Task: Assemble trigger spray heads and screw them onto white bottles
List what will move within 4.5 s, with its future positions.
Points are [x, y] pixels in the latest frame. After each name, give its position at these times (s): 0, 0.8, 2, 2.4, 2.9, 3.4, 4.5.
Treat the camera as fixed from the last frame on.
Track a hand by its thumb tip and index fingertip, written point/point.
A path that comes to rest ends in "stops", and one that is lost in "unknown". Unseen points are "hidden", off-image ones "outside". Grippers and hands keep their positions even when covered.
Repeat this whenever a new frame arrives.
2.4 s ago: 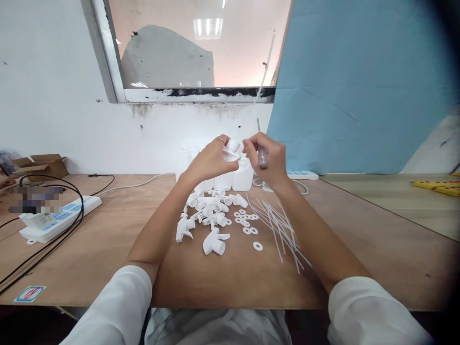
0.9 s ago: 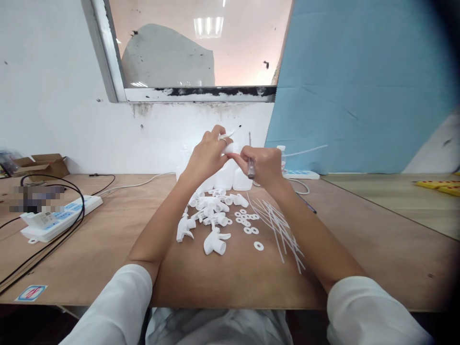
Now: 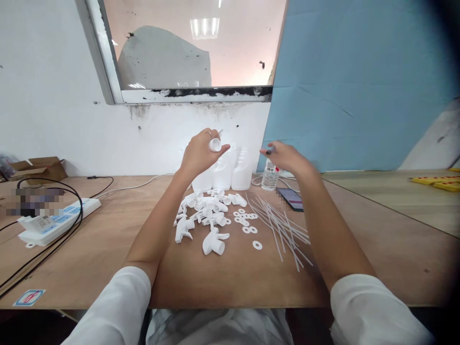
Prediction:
white trigger spray head: [215, 143] [221, 152] [212, 146] [213, 145] [214, 144] [214, 147] [202, 198]
clear-handled screwdriver: [270, 149] [258, 152] [250, 155] [252, 152] [238, 163] [234, 164] [289, 201]
left hand: [228, 146]/[216, 147] [230, 158]/[223, 156] [210, 153]/[219, 149] [213, 158]/[220, 149] [217, 156]/[220, 149] [213, 154]/[217, 151] [204, 204]/[205, 196]
right hand: [260, 152]/[264, 151] [240, 151]/[244, 153] [232, 151]/[236, 156] [239, 149]/[244, 154] [226, 162]/[224, 161] [226, 164]/[219, 159] [275, 212]/[278, 223]

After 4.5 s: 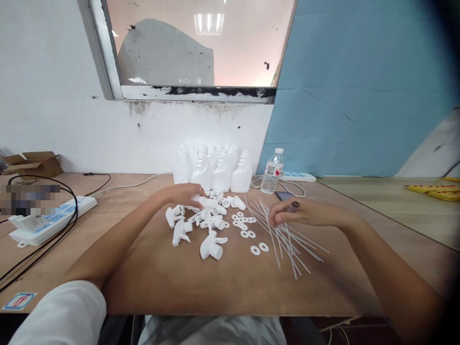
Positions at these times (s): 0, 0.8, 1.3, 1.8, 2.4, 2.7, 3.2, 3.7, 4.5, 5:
white trigger spray head: [201, 200] [176, 196] [175, 193] [176, 196] [178, 201] [179, 199] [178, 203] [175, 204] hidden hidden
clear-handled screwdriver: [289, 209] [271, 218] [270, 218] [269, 220] [266, 226] [266, 226] [268, 226] [301, 191] [319, 202] [317, 202]
left hand: [202, 207]/[203, 198] [179, 194]/[179, 198] [176, 193]/[177, 197] [180, 196]/[180, 197] [182, 202]/[182, 194] [184, 200]/[183, 194] [184, 197]/[187, 197] [175, 191]/[178, 195] [176, 196]/[177, 198] [176, 197]/[176, 198]
right hand: [275, 219]/[277, 230] [263, 206]/[264, 228] [261, 202]/[260, 226] [262, 203]/[262, 225] [262, 202]/[261, 222] [264, 203]/[262, 224] [266, 200]/[263, 223] [292, 184]/[288, 189] [312, 199]/[311, 203] [311, 202]/[308, 202]

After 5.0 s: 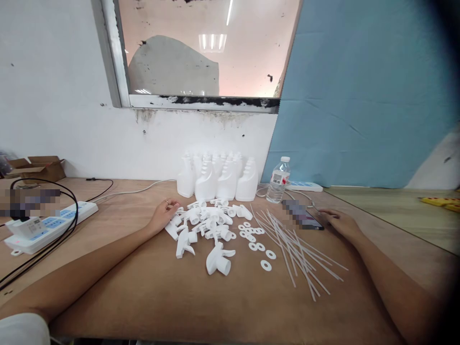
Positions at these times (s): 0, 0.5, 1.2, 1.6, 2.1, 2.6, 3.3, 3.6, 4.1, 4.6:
clear-handled screwdriver: [329, 214] [328, 216] [324, 223] stops
white ring washer: [266, 265] [266, 265] [265, 266] [237, 236] [222, 249] hidden hidden hidden hidden hidden
left hand: [179, 205]/[179, 206] [189, 221]/[193, 220] [223, 269]/[226, 256] [223, 264]/[223, 250] [223, 263]/[224, 249] [223, 266]/[222, 258] [222, 264]/[222, 257] [222, 263]/[223, 256] [222, 262]/[220, 251] [222, 264]/[218, 251]

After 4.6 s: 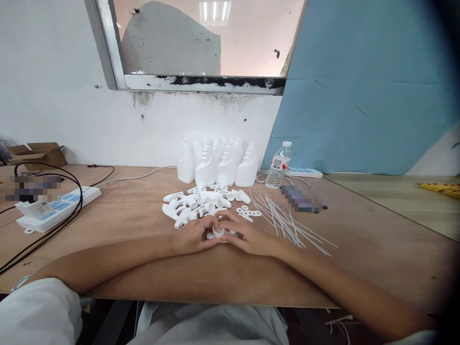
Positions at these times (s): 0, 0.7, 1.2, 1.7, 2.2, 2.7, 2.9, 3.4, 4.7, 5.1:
white trigger spray head: [220, 233] [223, 238] [225, 238] [225, 237] [224, 236] [224, 237] [224, 236] [223, 238] [260, 186] [279, 165]
thin translucent dip tube: hidden hidden [291, 214] [278, 178] [253, 191] [246, 198] [234, 204] [224, 203] hidden [246, 170]
left hand: [220, 240]/[216, 229] [221, 247]/[223, 230] [222, 248]/[222, 239] [222, 247]/[221, 238] [223, 246]/[217, 241] [223, 247]/[216, 241] [224, 246]/[215, 242] [222, 246]/[213, 242] [190, 155]/[182, 148] [191, 160]/[180, 151]
right hand: [224, 237]/[215, 232] [267, 205]/[268, 205] [279, 184]/[275, 181] [248, 193]/[246, 195] [235, 213]/[232, 217] [231, 219]/[226, 224] [225, 223]/[224, 228] [221, 225]/[223, 232] [260, 188]/[260, 187] [279, 168]/[284, 168]

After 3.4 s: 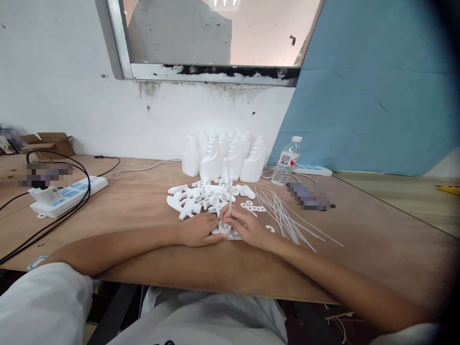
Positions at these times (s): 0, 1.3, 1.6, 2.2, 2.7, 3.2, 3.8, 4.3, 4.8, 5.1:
white trigger spray head: [226, 231] [267, 180] [289, 160] [314, 105] [339, 99] [313, 105] [261, 145] [244, 149] [233, 147] [234, 150]
thin translucent dip tube: [230, 196] hidden [254, 164] [256, 134] [264, 128] [259, 136] hidden hidden hidden hidden
white plastic bottle: [190, 157] [193, 157] [193, 157] [180, 169] [180, 170] [189, 171] [234, 200] [235, 205] [230, 204] [227, 207]
left hand: [226, 239]/[217, 235] [195, 148]/[188, 141] [197, 153]/[185, 144] [199, 173]/[195, 152] [198, 179]/[195, 156] [207, 184]/[201, 160] [258, 204]/[255, 179] [245, 178]/[239, 170] [228, 141]/[226, 142] [226, 141]/[235, 139]
right hand: [226, 218]/[228, 225] [267, 183]/[268, 182] [289, 163]/[294, 163] [328, 97]/[325, 105] [356, 90]/[341, 98] [323, 98]/[321, 105] [263, 146]/[259, 142] [249, 150]/[243, 146] [245, 139]/[224, 155] [251, 145]/[221, 162]

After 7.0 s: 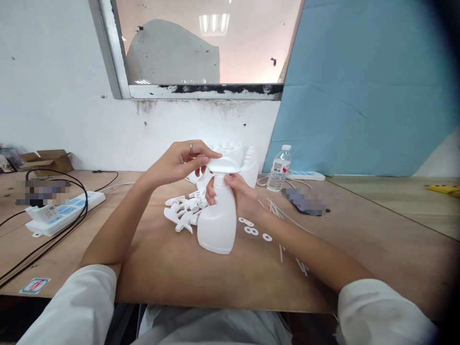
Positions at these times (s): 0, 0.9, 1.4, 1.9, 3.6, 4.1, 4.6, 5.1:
white trigger spray head: [222, 167] [222, 167] [220, 168] [219, 167] [103, 148] [100, 150] stops
white plastic bottle: [217, 220] [218, 221] [219, 222] [219, 222] [111, 181] stops
left hand: [212, 162]/[220, 159] [213, 163]/[221, 160] [191, 148]/[195, 143] [142, 124]/[147, 134] [100, 144]/[96, 148] unknown
right hand: [222, 176]/[212, 179] [221, 179]/[215, 184] [209, 193]/[202, 182] [209, 189]/[202, 182] unknown

